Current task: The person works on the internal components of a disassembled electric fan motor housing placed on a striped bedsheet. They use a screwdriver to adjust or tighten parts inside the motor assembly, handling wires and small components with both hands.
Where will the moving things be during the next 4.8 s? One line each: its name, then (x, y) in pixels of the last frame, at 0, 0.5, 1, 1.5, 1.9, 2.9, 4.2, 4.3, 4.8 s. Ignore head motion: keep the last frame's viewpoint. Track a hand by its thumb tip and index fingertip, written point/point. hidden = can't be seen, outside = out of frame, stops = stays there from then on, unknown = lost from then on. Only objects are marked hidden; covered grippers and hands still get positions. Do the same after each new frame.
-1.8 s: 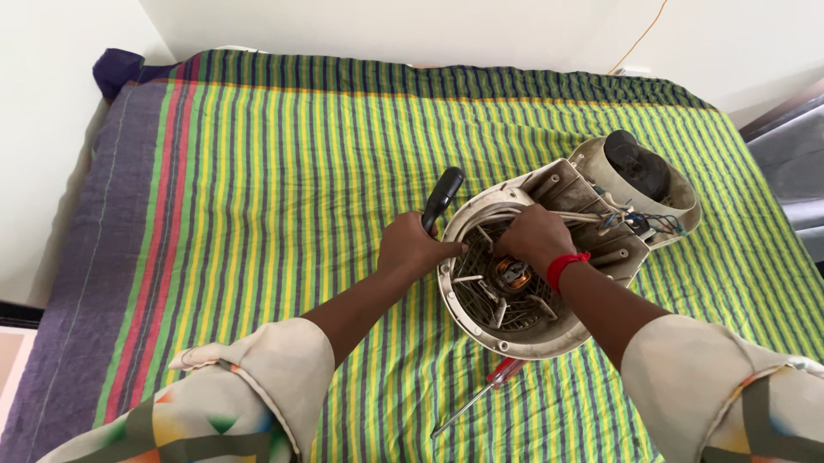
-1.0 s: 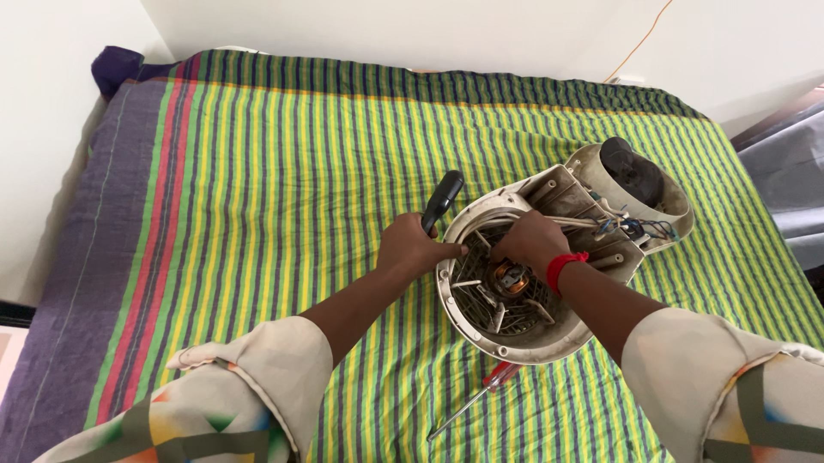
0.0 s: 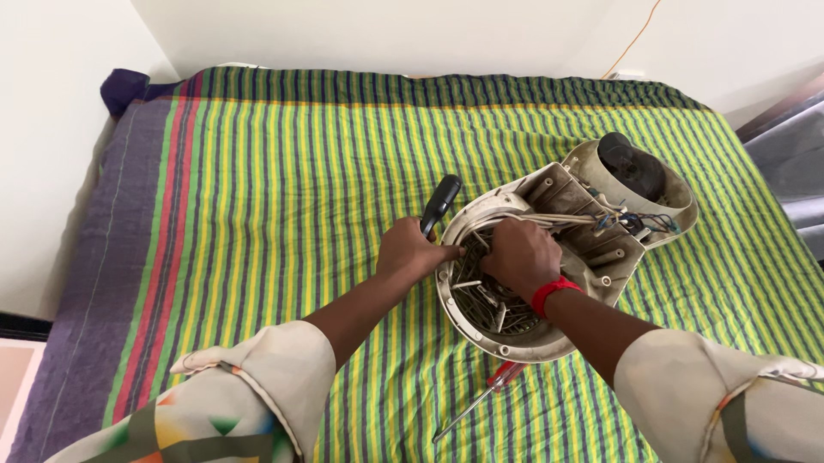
black-handled screwdriver: (429, 221) (429, 220) (429, 220) (429, 220) (429, 220) (429, 220) (469, 182) (489, 166) (514, 157)
left hand: (461, 255)/(427, 246) (461, 254)/(429, 249) (460, 254)/(428, 249) (461, 254)/(426, 247) (459, 254)/(426, 245) (458, 255)/(428, 244) (488, 187)/(468, 207) (512, 170)/(498, 192) (516, 221)/(507, 204)
right hand: (485, 264)/(503, 253) (484, 262)/(503, 252) (482, 263)/(498, 249) (485, 264)/(500, 252) (483, 263)/(498, 251) (483, 263)/(496, 255) (534, 134)/(517, 124) (539, 116)/(527, 87) (513, 127)/(543, 62)

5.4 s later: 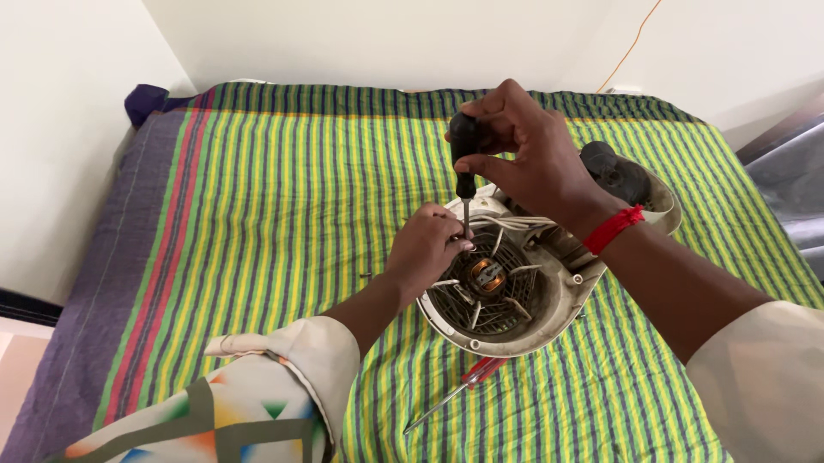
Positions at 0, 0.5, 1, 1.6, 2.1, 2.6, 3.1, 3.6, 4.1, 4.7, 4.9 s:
black-handled screwdriver: (465, 184) (463, 187) (461, 190) (465, 196) (479, 199) (494, 201) (491, 203) (498, 203) (490, 200) (497, 198) (490, 197)
left hand: (473, 247)/(467, 241) (469, 250)/(463, 244) (468, 250)/(462, 246) (468, 253)/(465, 247) (475, 254)/(468, 244) (476, 256)/(471, 244) (476, 254)/(470, 247) (478, 253)/(471, 244) (479, 253)/(474, 243) (490, 239)/(485, 230) (491, 232)/(492, 223)
right hand: (460, 164)/(475, 116) (459, 168)/(472, 123) (456, 168)/(467, 128) (458, 171)/(464, 138) (470, 190)/(492, 150) (488, 189)/(517, 155) (493, 184)/(509, 158) (493, 183)/(518, 158) (481, 180)/(499, 149) (490, 179)/(515, 148) (507, 175)/(509, 144)

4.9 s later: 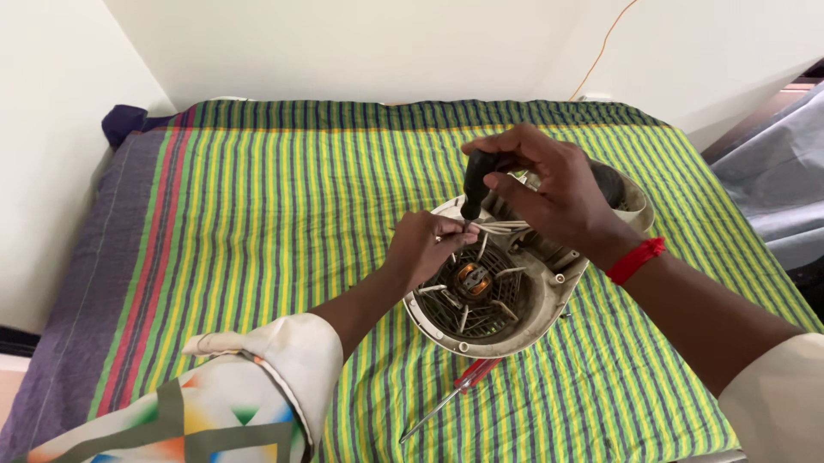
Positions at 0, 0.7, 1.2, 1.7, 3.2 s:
left hand: (475, 237)/(476, 228) (480, 237)/(474, 227) (478, 228)/(466, 200) (481, 232)/(474, 207) (476, 232)/(469, 216)
right hand: (487, 181)/(488, 152) (477, 186)/(491, 155) (483, 181)/(493, 151) (468, 184)/(499, 163) (468, 191)/(492, 164)

